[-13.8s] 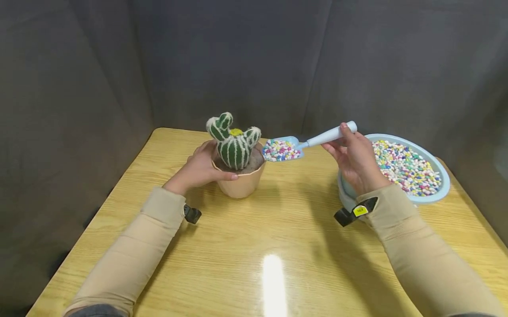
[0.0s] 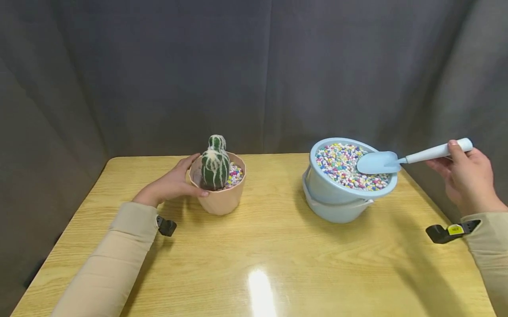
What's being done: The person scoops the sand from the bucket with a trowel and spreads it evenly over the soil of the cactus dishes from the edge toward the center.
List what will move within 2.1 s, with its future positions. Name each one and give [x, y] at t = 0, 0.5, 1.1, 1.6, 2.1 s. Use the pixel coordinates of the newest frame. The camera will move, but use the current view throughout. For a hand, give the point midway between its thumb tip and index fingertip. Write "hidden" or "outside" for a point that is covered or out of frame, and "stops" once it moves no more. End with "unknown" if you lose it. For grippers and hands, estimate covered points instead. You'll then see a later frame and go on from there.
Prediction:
light blue trowel: [412, 158] [405, 158] [398, 157] [384, 160] [371, 160]
right hand: [433, 143] [425, 144] [414, 143] [399, 148] [392, 150]

